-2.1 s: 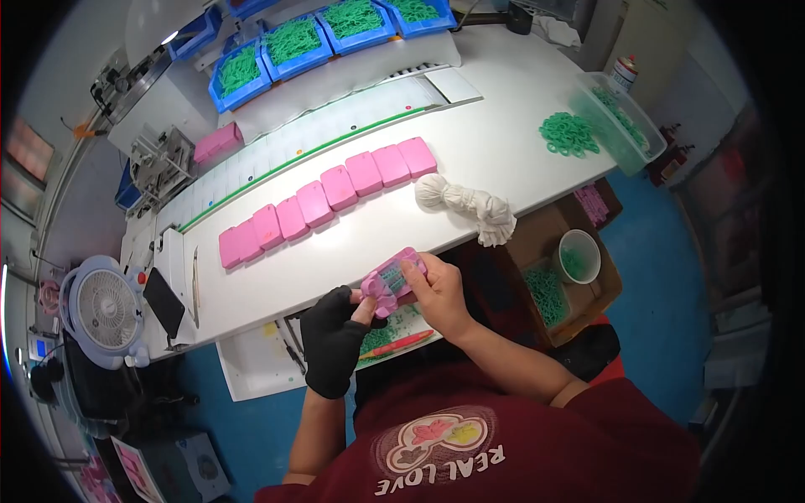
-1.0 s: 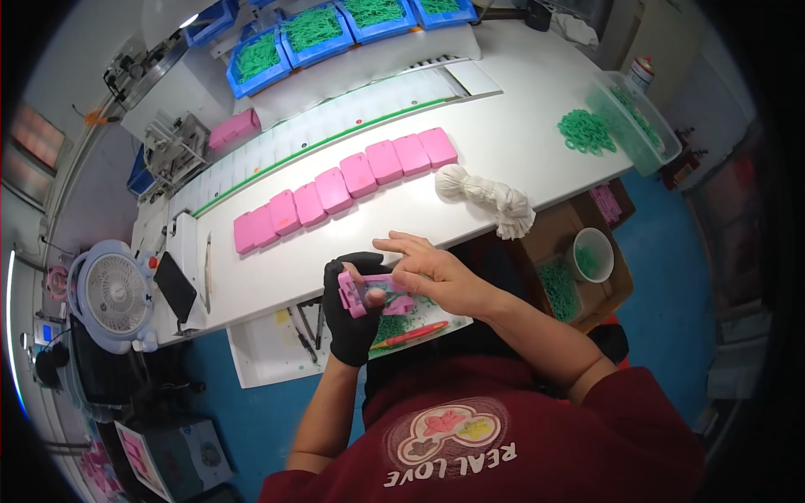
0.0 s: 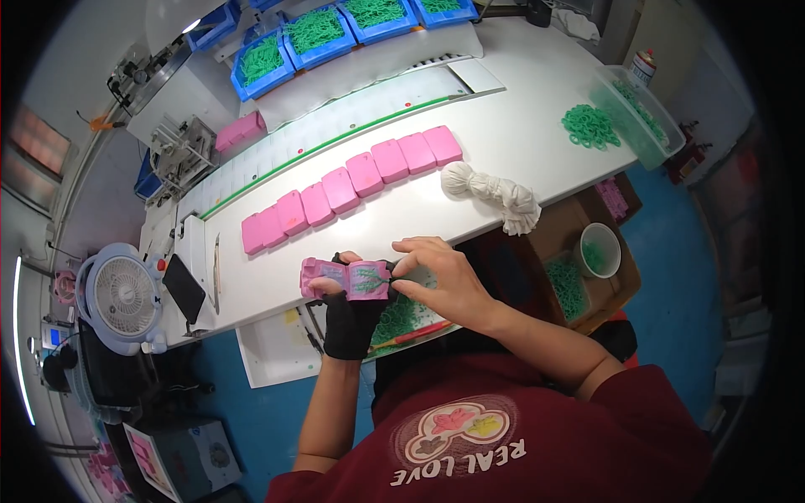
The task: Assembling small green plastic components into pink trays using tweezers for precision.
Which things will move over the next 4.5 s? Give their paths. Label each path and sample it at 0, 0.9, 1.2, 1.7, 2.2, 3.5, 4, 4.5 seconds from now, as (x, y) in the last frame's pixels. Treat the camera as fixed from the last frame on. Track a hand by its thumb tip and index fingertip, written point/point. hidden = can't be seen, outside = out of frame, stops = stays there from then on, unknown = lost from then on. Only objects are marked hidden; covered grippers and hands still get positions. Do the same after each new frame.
pink rubber mold: (346, 279) (351, 281) (352, 283) (348, 267) (341, 250) stops
green U-shaped chain piece: (366, 280) (374, 282) (374, 287) (412, 223) (394, 244) (398, 251) (402, 270) (396, 219)
left hand: (311, 271)/(349, 264) (323, 274)/(363, 268) (340, 274)/(373, 271) (377, 273)/(328, 260) (402, 269)/(395, 256) (395, 275)/(404, 273) (393, 280)/(401, 281) (389, 308)/(380, 314)
right hand: (399, 286)/(400, 274) (390, 295)/(393, 281) (390, 298)/(392, 294) (417, 237)/(419, 241) (398, 262)/(414, 251) (396, 267)/(396, 266) (399, 277)/(399, 272) (403, 232)/(405, 225)

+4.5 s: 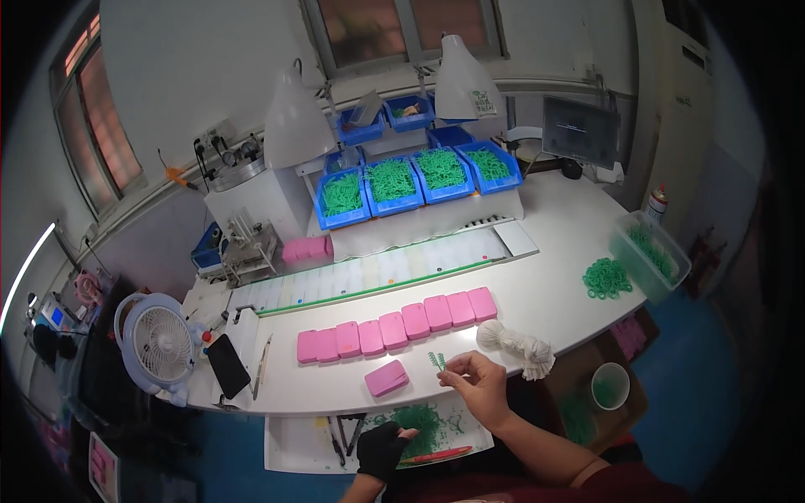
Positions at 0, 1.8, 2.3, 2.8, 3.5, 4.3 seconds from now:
pink rubber mold: (386, 379) (386, 379) (386, 379) (386, 379) (404, 393) (418, 406)

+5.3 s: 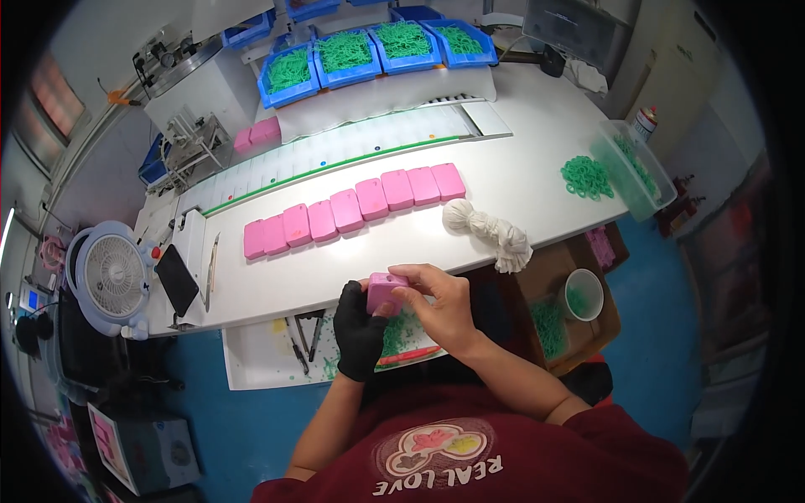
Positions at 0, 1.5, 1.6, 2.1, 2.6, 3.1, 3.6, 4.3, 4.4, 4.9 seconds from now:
pink rubber mold: (386, 293) (331, 129) (328, 135) (301, 138) (223, 184) (223, 184) (223, 184) (223, 184) (223, 184) hidden
pink rubber mold: (449, 181) (449, 181) (449, 181) (449, 181) (457, 179) (384, 282) (388, 282) (413, 280) (409, 279) (385, 299)
white tied cloth pouch: (488, 231) (488, 231) (488, 231) (517, 208) (526, 201) stops
green branched plastic piece: hidden hidden hidden hidden hidden hidden hidden (414, 282) (416, 277) (387, 299)
left hand: (388, 302)/(379, 287) (336, 170)/(320, 129) (329, 168)/(317, 134) (317, 169)/(301, 134) (461, 208)/(447, 162) (388, 311)/(378, 255) (389, 291)/(382, 292) (392, 291)/(391, 290) (383, 290)/(380, 283) (410, 321)/(371, 279)
right hand: (395, 292)/(393, 269) (492, 224)/(487, 219) (512, 228)/(514, 214) (525, 224)/(528, 198) (526, 224)/(535, 207) (393, 269)/(376, 275) (395, 282)/(391, 268) (418, 274)/(413, 269) (422, 271)/(414, 268) (404, 282)/(391, 292)

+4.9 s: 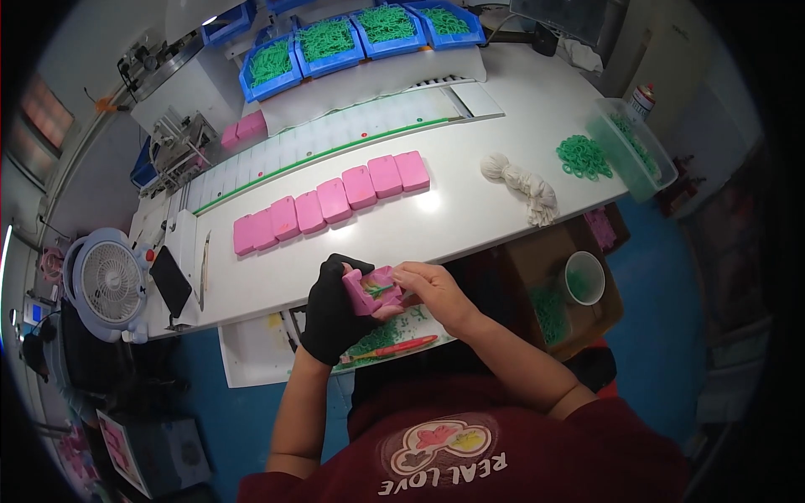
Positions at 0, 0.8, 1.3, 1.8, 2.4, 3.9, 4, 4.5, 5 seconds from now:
pink rubber mold: (374, 290) (366, 309) (364, 305) (346, 299) (349, 303) (328, 262) stops
green branched plastic piece: (376, 290) (371, 307) (369, 304) (361, 299) (362, 299) (373, 300) stops
left hand: (401, 312)/(358, 271) (384, 331)/(350, 294) (355, 315)/(347, 266) (323, 313)/(352, 282) (346, 322)/(353, 279) (377, 311)/(369, 296) (376, 312)/(370, 296) (370, 312)/(367, 298) (381, 319)/(367, 294)
right hand: (393, 272)/(381, 283) (394, 308)/(387, 305) (380, 294)/(377, 296) (380, 301)/(377, 291) (371, 300)/(372, 302) (393, 303)/(393, 297) (393, 304)/(394, 298) (394, 304)/(394, 299) (399, 299)/(400, 294)

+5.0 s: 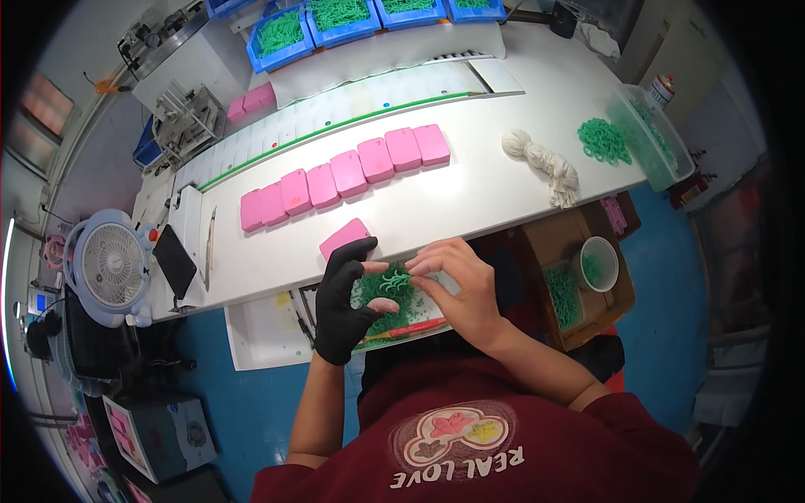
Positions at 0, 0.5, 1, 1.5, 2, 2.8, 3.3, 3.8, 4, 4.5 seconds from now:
pink rubber mold: (343, 238) (343, 238) (343, 238) (343, 238) (343, 238) (358, 243) stops
green branched plastic piece: (395, 280) (395, 282) (391, 282) (394, 276) (392, 273) outside hidden hidden hidden hidden
left hand: (399, 300)/(384, 272) (393, 291)/(385, 278) (391, 290)/(381, 278) (393, 292)/(384, 274) (389, 286)/(379, 274) (380, 259)/(351, 226) (382, 266)/(353, 236) (385, 263)/(356, 233) stops
right hand: (419, 279)/(420, 273) (415, 282)/(417, 275) (413, 283)/(413, 276) (417, 277)/(420, 270) (413, 275)/(413, 267) outside outside (370, 1)/outside (371, 4)/(357, 5) (368, 1)/outside

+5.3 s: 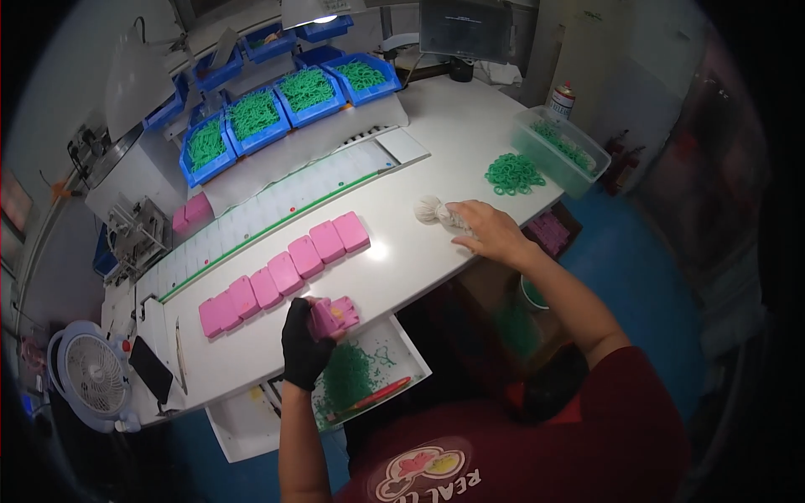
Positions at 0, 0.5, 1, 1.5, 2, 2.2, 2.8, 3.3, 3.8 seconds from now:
pink rubber mold: (333, 316) (334, 319) (321, 318) (328, 334) (336, 338) (351, 329) (274, 189) (229, 218) (229, 218)
pink rubber mold: (351, 231) (351, 231) (351, 231) (351, 231) (351, 231) (351, 231) (351, 231) (362, 228) (328, 326)
white tied cloth pouch: (449, 216) (384, 296) (411, 266) (433, 257) (433, 257) (433, 257) (433, 257) (426, 247) (441, 240)
left hand: (342, 334)/(317, 307) (352, 324)/(327, 301) (345, 328)/(311, 306) (312, 324)/(321, 311) (343, 342)/(332, 314) (372, 358)/(357, 304) (287, 221)/(272, 198) (377, 252)/(349, 213) (354, 342)/(322, 300)
right hand: (459, 229)/(456, 209) (403, 298)/(384, 282) (425, 275)/(413, 257) (338, 333)/(341, 316) (347, 337)/(348, 315) (354, 323)/(353, 308) (422, 281)/(416, 276) (437, 259)/(435, 232) (358, 314)/(353, 308)

